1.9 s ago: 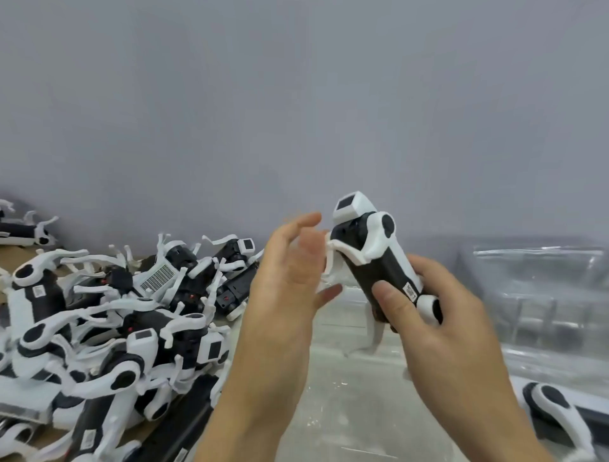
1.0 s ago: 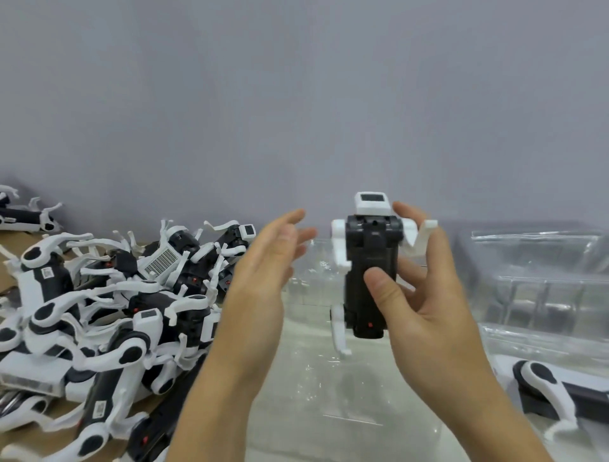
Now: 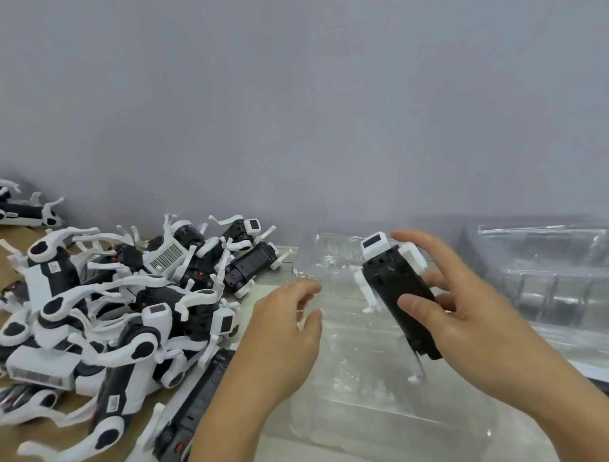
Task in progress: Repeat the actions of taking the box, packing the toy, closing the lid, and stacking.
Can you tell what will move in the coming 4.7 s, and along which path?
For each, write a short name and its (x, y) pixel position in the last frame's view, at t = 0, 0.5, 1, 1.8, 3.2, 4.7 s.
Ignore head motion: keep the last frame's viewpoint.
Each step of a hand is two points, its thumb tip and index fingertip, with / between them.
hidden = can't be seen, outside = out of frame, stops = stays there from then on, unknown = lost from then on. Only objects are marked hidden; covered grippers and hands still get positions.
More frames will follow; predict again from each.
black and white robot dog toy: (402, 295) (395, 305) (369, 334) (375, 342) (366, 338) (366, 340)
clear plastic tray: (390, 376) (389, 381) (364, 381) stops
left hand: (314, 303)/(322, 276) (309, 308)/(333, 286) (297, 307)/(329, 295) (330, 297)/(335, 296) (329, 304)/(338, 300) (331, 305)/(341, 298)
right hand: (398, 294)/(385, 237) (381, 326)/(369, 289) (359, 352)/(351, 325) (350, 360)/(357, 327) (355, 340)/(362, 333) (358, 342)/(371, 341)

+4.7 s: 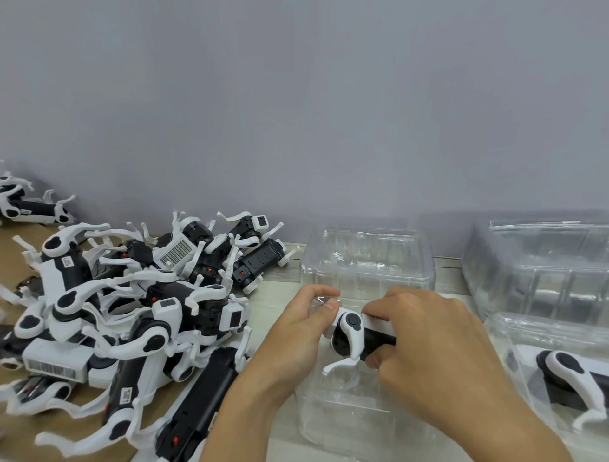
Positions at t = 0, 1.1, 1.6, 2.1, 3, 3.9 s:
black and white robot dog toy: (376, 336) (366, 343) (366, 346) (358, 343) (369, 349) (391, 342)
left hand: (340, 300)/(350, 294) (325, 329)/(337, 294) (329, 337)/(338, 303) (327, 336)/(339, 301) (327, 331)/(337, 299) (420, 333)/(434, 315)
right hand: (368, 338)/(381, 336) (359, 340)/(347, 309) (361, 339)/(353, 318) (318, 341)/(323, 341) (356, 331)/(353, 322) (418, 342)/(418, 324)

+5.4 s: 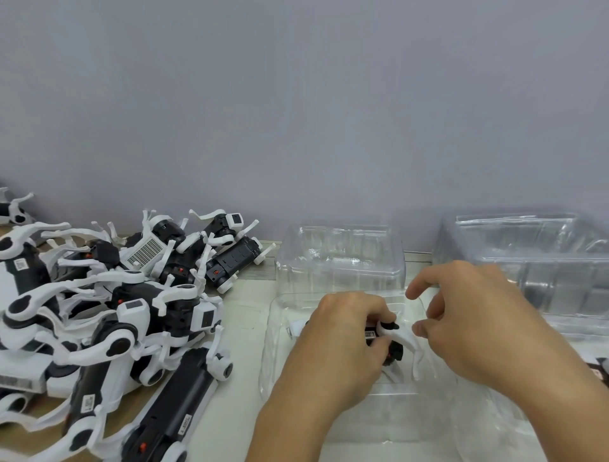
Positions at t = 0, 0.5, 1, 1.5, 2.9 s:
black and white robot dog toy: (364, 338) (359, 337) (347, 343) (348, 343) (349, 322)
clear plastic tray: (362, 376) (362, 376) (362, 376) (362, 376) (355, 359)
left hand: (386, 324)/(398, 314) (390, 322)/(397, 307) (325, 296)/(318, 270) (328, 306)/(330, 277) (402, 409)/(385, 288)
right hand: (410, 327)/(400, 298) (410, 327)/(398, 312) (374, 311)/(373, 302) (376, 318)/(368, 326) (388, 260)/(379, 248)

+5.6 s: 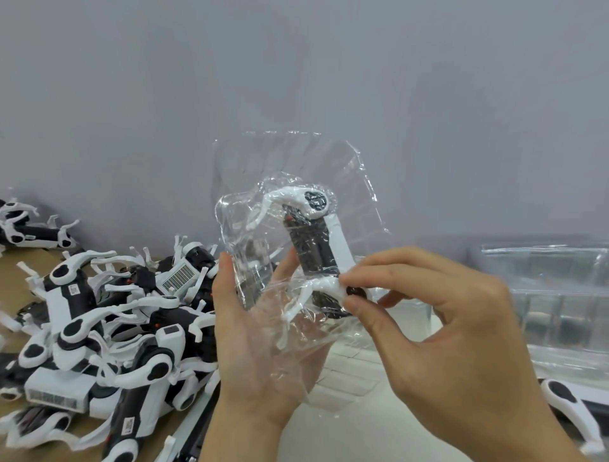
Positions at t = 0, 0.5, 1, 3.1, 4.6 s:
black and white robot dog toy: (314, 250) (316, 250) (357, 269) (323, 259) (399, 381)
clear plastic tray: (303, 267) (305, 267) (341, 280) (304, 272) (405, 418)
right hand: (347, 296)/(338, 286) (348, 300)/(339, 290) (402, 253)/(394, 222) (400, 261)/(380, 252) (378, 314)/(357, 312)

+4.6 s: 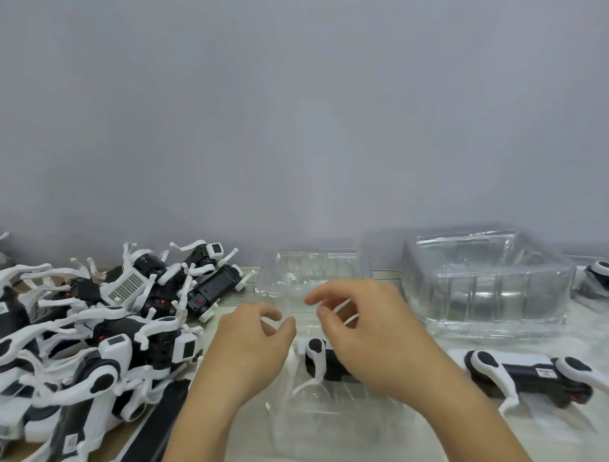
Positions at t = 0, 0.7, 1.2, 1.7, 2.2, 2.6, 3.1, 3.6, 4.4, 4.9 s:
black and white robot dog toy: (338, 364) (344, 367) (343, 328) outside outside outside outside stops
clear plastic tray: (343, 395) (342, 406) (352, 394) outside outside outside hidden hidden hidden hidden
stack of clear plastic trays: (314, 276) (314, 276) (314, 276) (314, 276) (314, 276) (314, 276) (314, 276) (300, 298) (295, 321) (292, 338)
left hand: (293, 315)/(287, 315) (292, 279)/(306, 281) (201, 411)/(197, 367) unknown
right hand: (319, 305)/(300, 305) (372, 424)/(353, 398) (410, 393)/(364, 376) outside outside outside (445, 327)/(412, 286) (329, 301)/(315, 286) (328, 351)/(328, 337) (325, 347)/(327, 338)

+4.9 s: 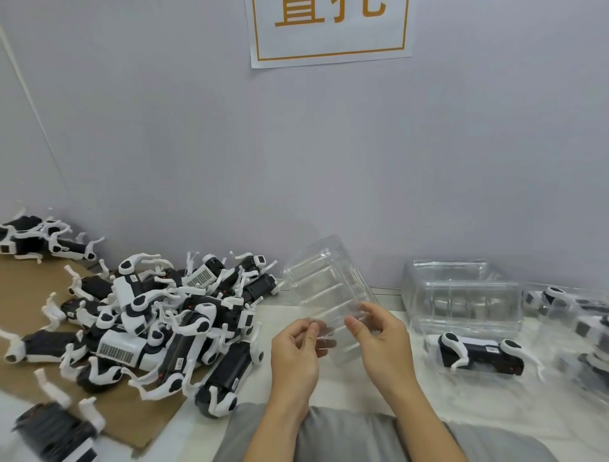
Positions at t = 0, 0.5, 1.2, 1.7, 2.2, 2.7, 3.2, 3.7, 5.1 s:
clear plastic tray: hidden (332, 287) (362, 241) (345, 287) (343, 277) (346, 351) stops
black and white robot dog toy: (226, 374) (226, 374) (226, 374) (226, 374) (226, 374) (226, 374) (245, 345) (264, 313) (370, 275)
left hand: (312, 326)/(326, 326) (304, 330)/(319, 333) (325, 321)/(326, 341) (276, 283)/(289, 289) (308, 260)/(294, 262) (241, 270)/(246, 274) (256, 337)/(252, 326) (251, 264)/(257, 279) (301, 285)/(305, 279)
right hand: (345, 319)/(347, 308) (357, 304)/(358, 295) (385, 269)/(389, 260) (368, 308)/(367, 299) (360, 326)/(355, 311) (363, 363)/(352, 348) (355, 336)/(348, 317) (344, 304)/(339, 295) (363, 286)/(364, 264)

